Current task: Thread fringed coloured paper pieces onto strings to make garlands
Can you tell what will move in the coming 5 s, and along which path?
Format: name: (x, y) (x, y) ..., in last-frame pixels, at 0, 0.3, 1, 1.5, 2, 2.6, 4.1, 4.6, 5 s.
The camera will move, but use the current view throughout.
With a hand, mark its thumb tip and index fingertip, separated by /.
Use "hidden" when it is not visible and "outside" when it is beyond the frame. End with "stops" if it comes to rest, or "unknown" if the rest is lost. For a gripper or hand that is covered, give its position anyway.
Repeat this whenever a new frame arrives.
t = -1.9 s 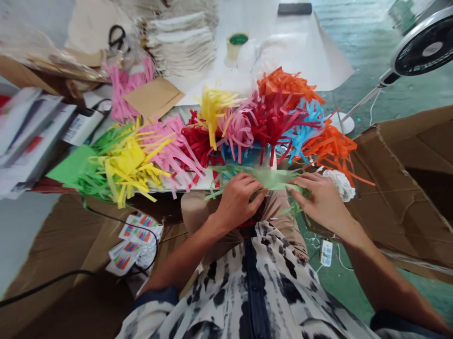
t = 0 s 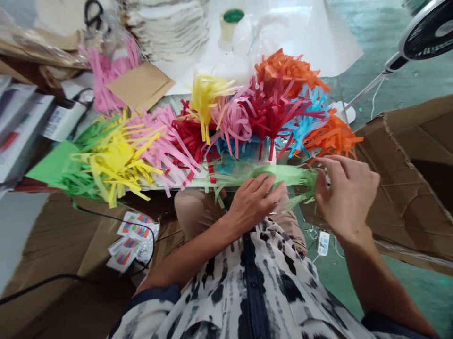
green fringed paper piece: (280, 175) (282, 175) (283, 175) (276, 177) (268, 176) (275, 178) (277, 176) (283, 176) (280, 173)
left hand: (277, 201)/(284, 184) (277, 199)/(284, 184) (276, 196)/(283, 183) (274, 196)/(279, 187) (228, 167)/(217, 178) (268, 186)/(268, 185) (264, 182)/(274, 181) (276, 185)/(278, 186) (275, 178)/(272, 178)
right hand: (316, 175)/(312, 162) (310, 193)/(303, 183) (302, 186)/(300, 184) (282, 198)/(274, 180) (281, 192)/(279, 177) (290, 189)/(285, 186) (299, 191)/(283, 184) (300, 187)/(293, 182) (288, 178)/(286, 178)

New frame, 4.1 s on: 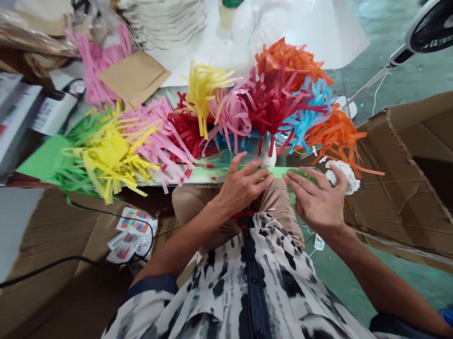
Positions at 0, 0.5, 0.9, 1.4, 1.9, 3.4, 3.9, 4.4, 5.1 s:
green fringed paper piece: (277, 172) (284, 173) (280, 170) (275, 170) (273, 169) (278, 169) (275, 168) (274, 178) (267, 189)
left hand: (264, 179)/(274, 178) (276, 182)/(279, 183) (275, 175)/(272, 174) (260, 168)/(254, 169) (259, 168)/(254, 169) (272, 170)/(267, 168) (262, 165)/(265, 165) (267, 191)/(274, 185) (260, 198)/(258, 196)
right hand: (299, 188)/(283, 181) (301, 184)/(293, 179) (288, 175)/(286, 175) (290, 170)/(295, 173) (289, 165)/(297, 169) (290, 168)/(289, 170) (291, 166)/(290, 166) (284, 190)/(277, 178) (282, 196)/(274, 198)

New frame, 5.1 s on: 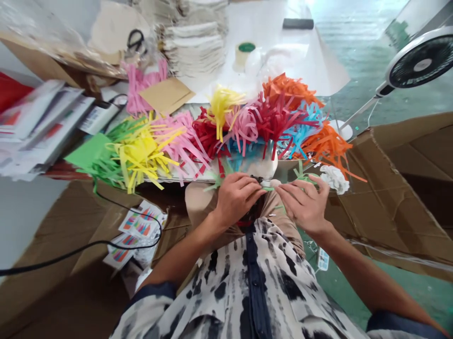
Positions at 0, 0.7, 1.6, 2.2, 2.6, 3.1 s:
green fringed paper piece: (270, 184) (262, 205) (249, 197) (219, 177) (214, 181) (220, 177)
left hand: (263, 190)/(261, 189) (277, 195)/(272, 197) (268, 179)/(264, 173) (239, 174)/(243, 176) (240, 171)/(244, 175) (241, 160)/(242, 166)
right hand: (282, 191)/(275, 191) (280, 186)/(277, 185) (266, 165)/(267, 172) (241, 96)/(244, 88) (244, 101)/(247, 94) (242, 76)/(245, 79)

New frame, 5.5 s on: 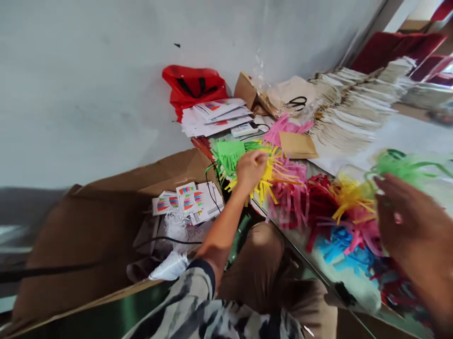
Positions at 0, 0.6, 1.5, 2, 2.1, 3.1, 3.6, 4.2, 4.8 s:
green fringed paper piece: hidden (234, 153) (224, 153) (228, 153) (231, 151) (297, 185) (396, 235) outside outside
left hand: (264, 159)/(266, 159) (222, 145)/(222, 148) (221, 142)/(219, 153) (225, 148)/(228, 147) (226, 148)/(229, 147) (228, 152)/(229, 154) (283, 180)/(292, 188) outside (387, 328)/(379, 300)

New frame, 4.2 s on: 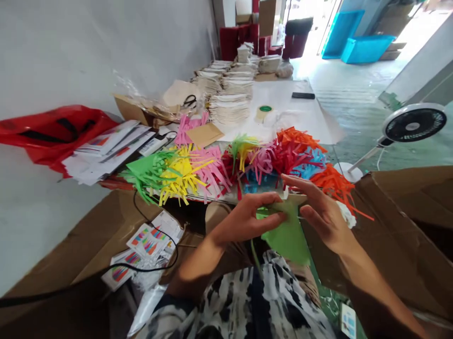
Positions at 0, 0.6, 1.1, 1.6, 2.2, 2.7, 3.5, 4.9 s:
green fringed paper piece: (287, 231) (287, 218) (294, 204) (290, 205) (287, 201) stops
left hand: (291, 217)/(285, 218) (277, 207)/(273, 197) (289, 221)/(298, 206) (282, 215)/(291, 209) (282, 204)/(278, 207) (276, 200)/(271, 203) (281, 196)/(284, 190) (268, 205)/(266, 207)
right hand: (297, 208)/(282, 186) (299, 205)/(305, 207) (300, 194)/(298, 186) (290, 222)/(289, 204) (297, 209)/(296, 212) (297, 203)/(302, 213) (298, 201)/(303, 207) (309, 221)/(301, 212)

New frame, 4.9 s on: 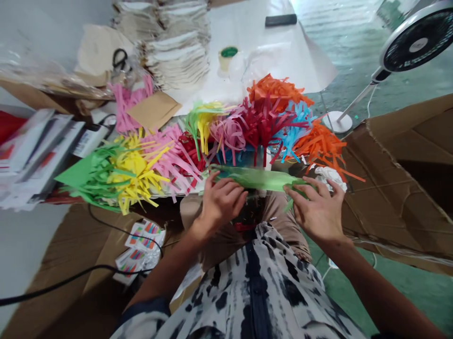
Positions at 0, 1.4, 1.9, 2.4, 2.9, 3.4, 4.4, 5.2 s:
green fringed paper piece: (265, 180) (267, 182) (267, 181) (272, 179) (271, 180) (270, 184) (270, 189) (270, 188)
left hand: (245, 191)/(245, 193) (254, 180)/(252, 182) (254, 177)/(250, 179) (266, 184)/(271, 183) (260, 191)/(273, 186) (249, 190)/(256, 186) (256, 187)/(252, 187) (260, 191)/(264, 191)
right hand: (295, 198)/(285, 189) (282, 181)/(287, 184) (281, 180)/(287, 183) (282, 185)/(275, 183) (282, 197)/(272, 186) (283, 197)/(275, 190) (287, 191)/(288, 191) (287, 196)/(279, 191)

